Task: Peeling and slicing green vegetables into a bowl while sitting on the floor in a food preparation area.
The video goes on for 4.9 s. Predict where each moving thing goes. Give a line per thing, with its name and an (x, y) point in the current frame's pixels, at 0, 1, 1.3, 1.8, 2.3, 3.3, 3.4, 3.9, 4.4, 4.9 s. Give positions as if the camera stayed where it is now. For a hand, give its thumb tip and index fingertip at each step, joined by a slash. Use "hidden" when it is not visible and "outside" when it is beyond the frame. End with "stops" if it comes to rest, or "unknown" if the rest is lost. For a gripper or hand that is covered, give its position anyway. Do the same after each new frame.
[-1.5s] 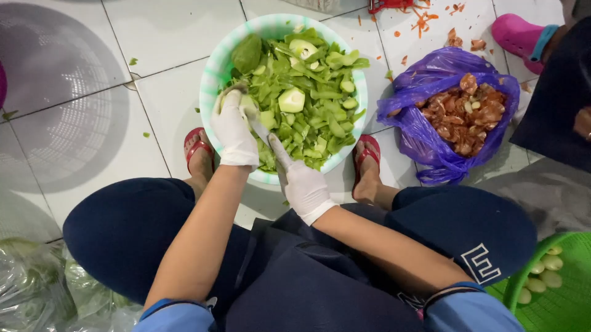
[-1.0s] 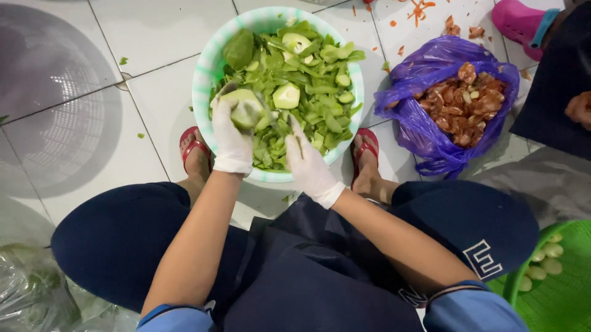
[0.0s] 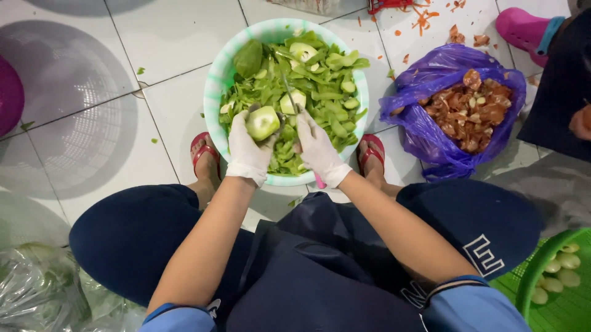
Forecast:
pink-handled kitchen knife: (300, 124) (328, 119) (332, 119) (352, 113) (352, 118) (300, 135) (298, 133) (304, 134) (312, 137) (298, 125)
peeled pale green chayote piece: (262, 123) outside outside hidden hidden hidden hidden hidden hidden hidden
peeled pale green chayote piece: (293, 102) (293, 102) (293, 102) (294, 104) (286, 92) (262, 106) (266, 106) (280, 108) (285, 124) (285, 118)
left hand: (245, 106)/(253, 105) outside (159, 74)/(168, 77) (299, 117)/(294, 96) (298, 107)/(296, 93) (281, 81)/(279, 83) (277, 80)/(284, 88) (266, 84)/(270, 92) (286, 121)/(284, 99) (284, 130)/(280, 95)
right hand: (301, 118)/(299, 110) (320, 117)/(320, 113) (325, 116)/(324, 114) (338, 107)/(343, 91) (342, 106)/(343, 86) (301, 147)/(292, 123) (297, 143)/(289, 120) (302, 136)/(303, 118) (301, 121)/(298, 112) (295, 132)/(296, 108)

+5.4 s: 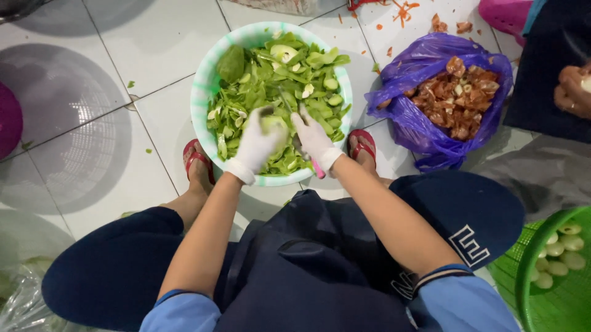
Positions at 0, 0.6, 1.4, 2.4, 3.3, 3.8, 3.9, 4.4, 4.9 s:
pink-handled kitchen knife: (299, 129) (293, 123) (301, 114) (318, 107) (287, 124) (281, 146) (280, 145) (286, 137) (279, 137)
peeled pale green chayote piece: (273, 128) (239, 105) hidden hidden hidden hidden hidden hidden hidden
whole green chayote: (231, 63) (231, 63) (231, 63) (229, 44) (255, 121) (252, 126) (252, 125) (247, 126) (245, 120)
left hand: (287, 129)/(274, 107) (229, 109)/(247, 103) (152, 50)/(150, 39) (249, 56)/(216, 33) (271, 139)/(249, 114) (251, 124)/(243, 118) (250, 126)/(245, 121) (259, 136)/(237, 116) (259, 124)/(244, 121)
right hand: (294, 118)/(299, 113) (277, 118)/(292, 106) (295, 110)/(297, 89) (312, 97)/(313, 103) (283, 131)/(302, 116) (285, 149)/(289, 143) (285, 149)/(287, 144) (282, 139)/(289, 140) (276, 138)/(285, 140)

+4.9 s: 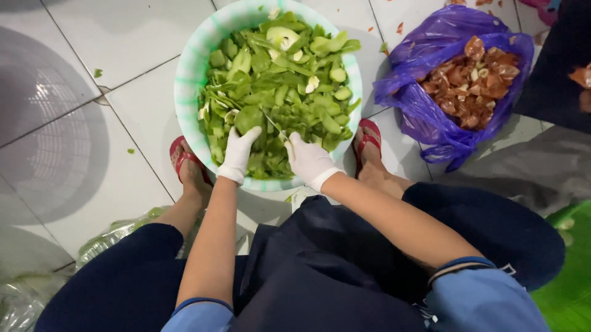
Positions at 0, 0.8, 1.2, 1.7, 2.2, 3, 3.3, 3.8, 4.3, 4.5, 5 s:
pink-handled kitchen knife: (290, 143) (285, 148) (289, 152) (278, 141) (301, 135) (323, 153) (316, 140) (306, 155) (277, 192) (276, 190) (273, 154)
whole green chayote: (248, 121) (255, 129) (255, 135) (255, 135) (250, 136) (268, 145) (283, 157) (269, 154) (258, 149) (258, 151) (263, 145)
left hand: (265, 126)/(247, 120) (271, 143)/(245, 123) (270, 148)/(243, 123) (270, 148)/(244, 124) (270, 153)/(242, 123) (288, 167)/(256, 129) (299, 187)/(278, 141) (245, 141)/(261, 131) (228, 140)/(248, 125) (226, 133)/(245, 126) (252, 136)/(251, 127)
right hand: (287, 145)/(295, 145) (293, 156)/(293, 152) (295, 153)/(297, 148) (284, 138)/(281, 140) (299, 135)/(296, 121) (322, 150)/(308, 121) (306, 141)/(304, 139) (284, 166)/(292, 142) (290, 200)/(273, 163) (289, 199)/(271, 161) (279, 173)/(287, 157)

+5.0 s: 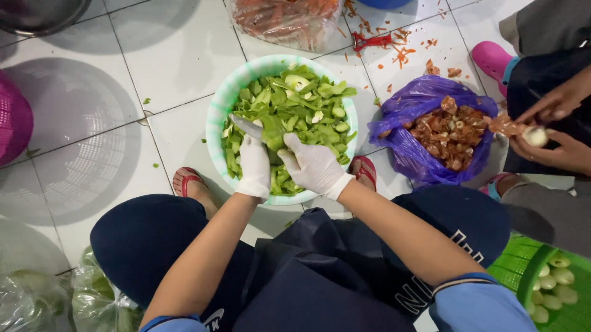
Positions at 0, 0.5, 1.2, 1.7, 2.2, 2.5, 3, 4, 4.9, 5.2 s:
pink-handled kitchen knife: (279, 142) (285, 157) (301, 137) (282, 157) (301, 144) (279, 168) (276, 162) (280, 153) (275, 167) (272, 167)
whole green chayote: (271, 138) (264, 138) (279, 149) (270, 156) (271, 153) (262, 146) (261, 144) (271, 151) (265, 149) (264, 150)
left hand: (265, 121)/(264, 122) (244, 116)/(251, 118) (265, 127)/(264, 129) (257, 138)/(263, 135) (257, 125)/(267, 133) (243, 123)/(261, 125) (248, 117)/(257, 126) (256, 132)/(262, 132) (244, 135)/(261, 134) (240, 135)/(258, 134)
right hand: (282, 157)/(290, 146) (293, 162)/(284, 129) (307, 139)/(306, 120) (291, 162)/(282, 130) (297, 144)/(300, 132) (286, 175)/(278, 142) (281, 170)/(272, 142) (289, 161)/(286, 129) (281, 177)/(275, 142) (277, 177)/(272, 142)

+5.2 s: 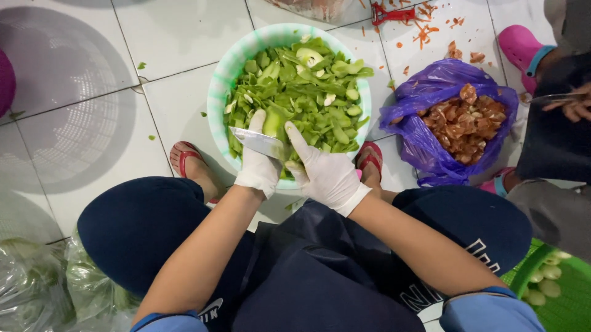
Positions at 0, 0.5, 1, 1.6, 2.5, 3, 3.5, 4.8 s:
pink-handled kitchen knife: (285, 152) (282, 138) (288, 128) (295, 129) (299, 142) (296, 132) (300, 136) (289, 137)
whole green chayote: (274, 131) (277, 126) (281, 130) (282, 140) (280, 141) (287, 144) (274, 124) (284, 127)
left hand: (250, 114)/(269, 113) (261, 113)/(274, 112) (270, 111)/(277, 109) (277, 114)/(277, 111) (299, 163)/(284, 132) (293, 160)/(286, 125) (267, 106)/(262, 103) (276, 106)/(279, 103)
right hand: (290, 163)/(287, 125) (288, 153)/(290, 128) (300, 147)/(301, 111) (303, 139)/(300, 105) (301, 150)/(304, 121) (300, 140)/(298, 122) (315, 136)/(307, 109) (296, 154)/(296, 122)

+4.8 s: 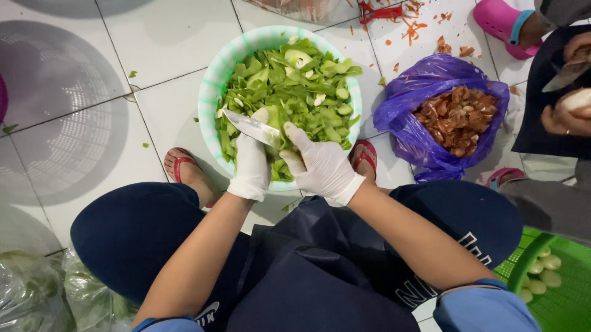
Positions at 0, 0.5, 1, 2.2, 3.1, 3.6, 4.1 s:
pink-handled kitchen knife: (279, 139) (281, 140) (289, 125) (280, 147) (282, 126) (308, 127) (274, 147)
whole green chayote: (273, 130) (272, 135) (279, 144) (266, 128) (275, 119) (278, 128) (263, 120)
left hand: (265, 110)/(268, 107) (260, 114)/(267, 114) (271, 120)/(269, 116) (257, 110)/(265, 111) (266, 120)/(258, 105) (265, 115)/(271, 110) (245, 104)/(253, 103)
right hand: (286, 156)/(285, 124) (288, 155)/(288, 122) (292, 134)/(292, 120) (286, 156)/(281, 118) (285, 141)/(289, 112) (297, 112)/(297, 146) (281, 157)/(277, 114)

